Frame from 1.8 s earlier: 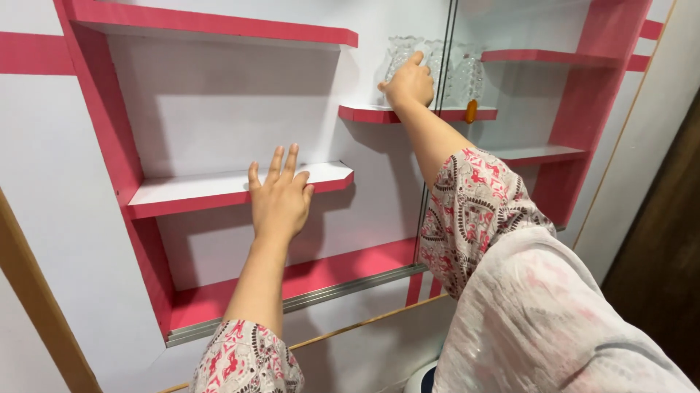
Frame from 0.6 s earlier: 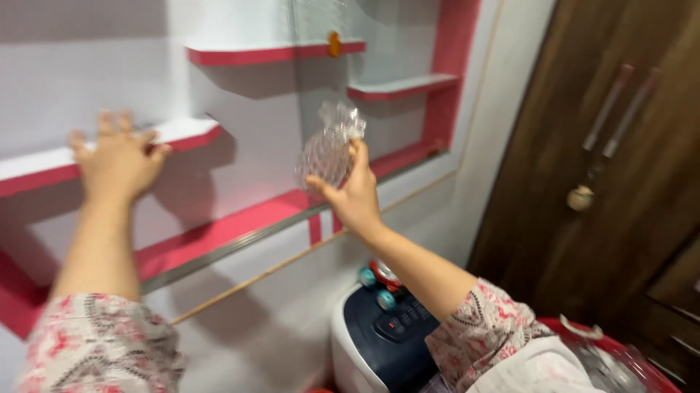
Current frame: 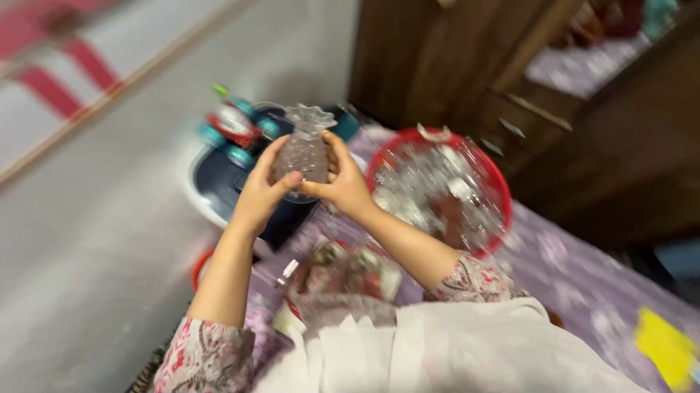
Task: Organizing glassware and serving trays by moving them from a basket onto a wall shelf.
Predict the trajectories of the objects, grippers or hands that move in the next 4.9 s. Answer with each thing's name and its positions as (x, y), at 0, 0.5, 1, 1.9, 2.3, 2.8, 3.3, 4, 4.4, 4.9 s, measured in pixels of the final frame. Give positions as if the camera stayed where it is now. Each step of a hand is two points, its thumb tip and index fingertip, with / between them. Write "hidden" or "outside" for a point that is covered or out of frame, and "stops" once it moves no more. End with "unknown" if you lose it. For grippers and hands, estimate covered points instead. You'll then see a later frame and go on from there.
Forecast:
clear cut-glass vase: (303, 153) (412, 232) (432, 239) (520, 180) (502, 173) (501, 163) (502, 164) stops
left hand: (298, 175)/(290, 139) (405, 250)/(399, 225) (430, 259)/(428, 225) (389, 236)/(382, 206) (393, 234)/(382, 205) (382, 241)/(374, 217) (377, 242)/(369, 219) stops
right hand: (301, 186)/(322, 131) (424, 225)/(429, 207) (445, 239)/(444, 232) (526, 190)/(540, 197) (504, 180)/(512, 186) (500, 170)/(515, 176) (497, 172)/(513, 177) (491, 176)/(514, 181) (489, 181)/(516, 185) (486, 184)/(514, 186)

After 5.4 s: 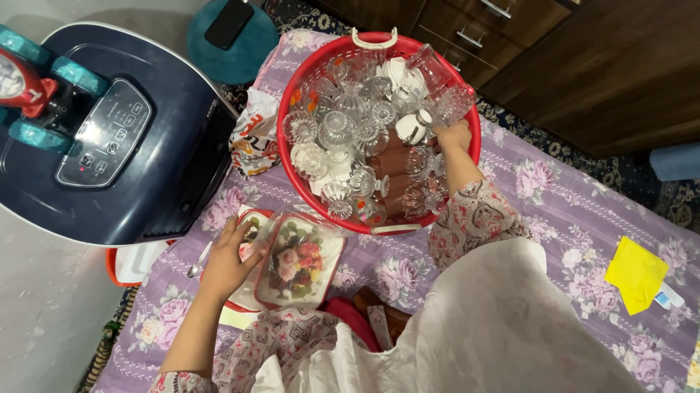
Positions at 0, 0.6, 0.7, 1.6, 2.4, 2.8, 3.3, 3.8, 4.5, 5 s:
clear cut-glass vase: (453, 106) (454, 127) stops
left hand: (263, 252)/(250, 221) (254, 244)/(239, 210) (241, 238)/(221, 205) unknown
right hand: (434, 128)/(459, 125) (411, 126)/(426, 110) (389, 123)/(402, 108) unknown

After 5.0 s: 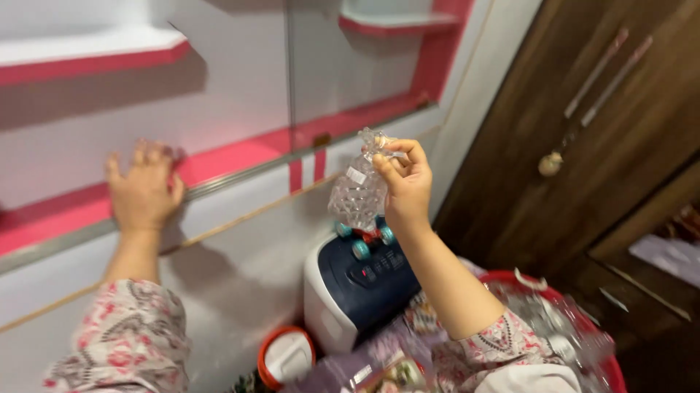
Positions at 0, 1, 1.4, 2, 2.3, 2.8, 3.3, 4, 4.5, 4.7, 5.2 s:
clear cut-glass vase: (359, 186) outside outside outside outside outside (575, 381) (544, 311) (533, 301) (532, 294) (525, 290)
left hand: (172, 174)/(163, 156) outside/(514, 392) outside/(516, 387) outside/(468, 385) outside/(455, 392) outside (436, 368)/(432, 338) (383, 343)/(379, 313) (387, 342)/(380, 309) (387, 343)/(379, 309) (389, 348)/(383, 310)
right hand: (377, 159)/(389, 148) outside outside outside outside outside outside (542, 319)/(555, 311) (534, 312)/(548, 304) (533, 306)/(545, 297) (523, 302)/(533, 290)

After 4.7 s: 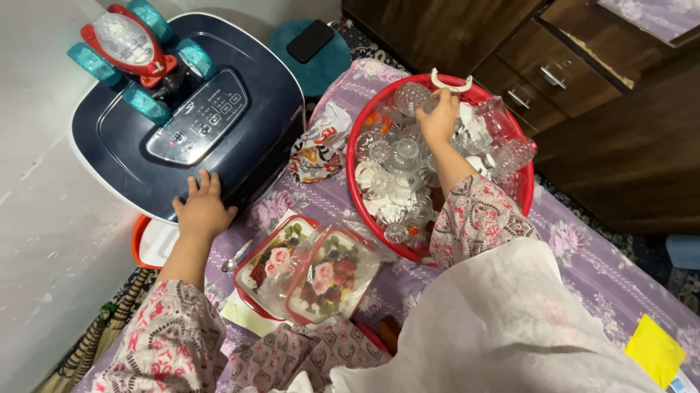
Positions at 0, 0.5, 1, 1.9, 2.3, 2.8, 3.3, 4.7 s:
left hand: (235, 211)/(214, 172) (238, 217)/(218, 173) (238, 220)/(218, 174) (236, 222)/(214, 174) (236, 198)/(211, 157) outside unknown
right hand: (420, 110)/(435, 95) (410, 107)/(422, 88) (410, 111)/(424, 92) (398, 127)/(422, 95) (333, 174)/(334, 141) outside unknown

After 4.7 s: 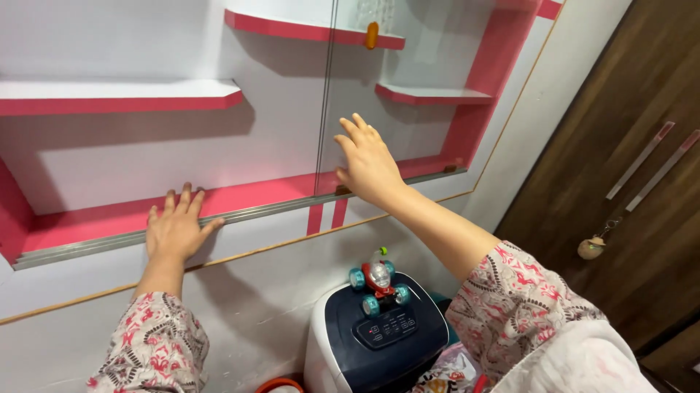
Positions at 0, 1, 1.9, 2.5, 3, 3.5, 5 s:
clear cut-glass vase: (375, 13) (375, 13) (375, 13) (375, 13) (372, 3) outside hidden
left hand: (225, 220)/(201, 188) (211, 167)/(199, 139) outside outside outside outside unknown
right hand: (342, 170)/(337, 137) (274, 47)/(269, 2) (277, 50)/(256, 10) (267, 47)/(260, 18) (261, 48)/(263, 23) (269, 50)/(261, 12) (302, 98)/(314, 67)

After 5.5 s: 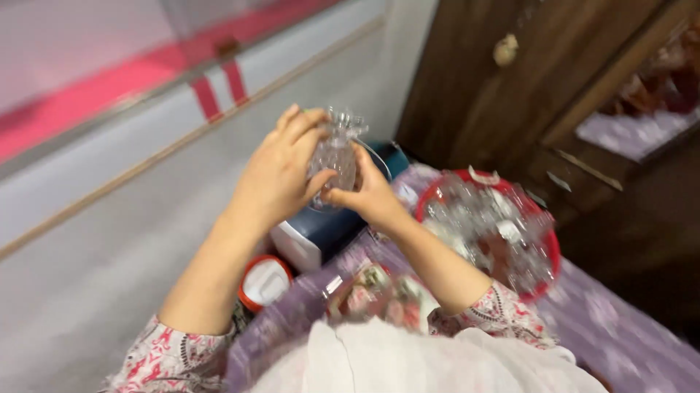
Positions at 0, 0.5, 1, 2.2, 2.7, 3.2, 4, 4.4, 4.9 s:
clear cut-glass vase: (335, 159) (405, 238) (404, 268) (508, 232) (522, 229) (516, 238) (562, 239) (539, 220) (516, 225)
left hand: (328, 172)/(322, 129) (407, 276)/(401, 220) (396, 286)/(406, 242) (320, 249)/(312, 214) (326, 244)/(324, 211) (324, 245)/(324, 211) (323, 242)/(325, 210) (320, 244)/(323, 212) (328, 241)/(329, 209)
right hand: (324, 192)/(336, 140) (398, 251)/(415, 227) (425, 256)/(435, 248) (523, 248)/(522, 250) (533, 240)/(538, 241) (527, 251)/(525, 253) (565, 249)/(583, 257) (547, 231)/(563, 235) (525, 240)/(544, 242)

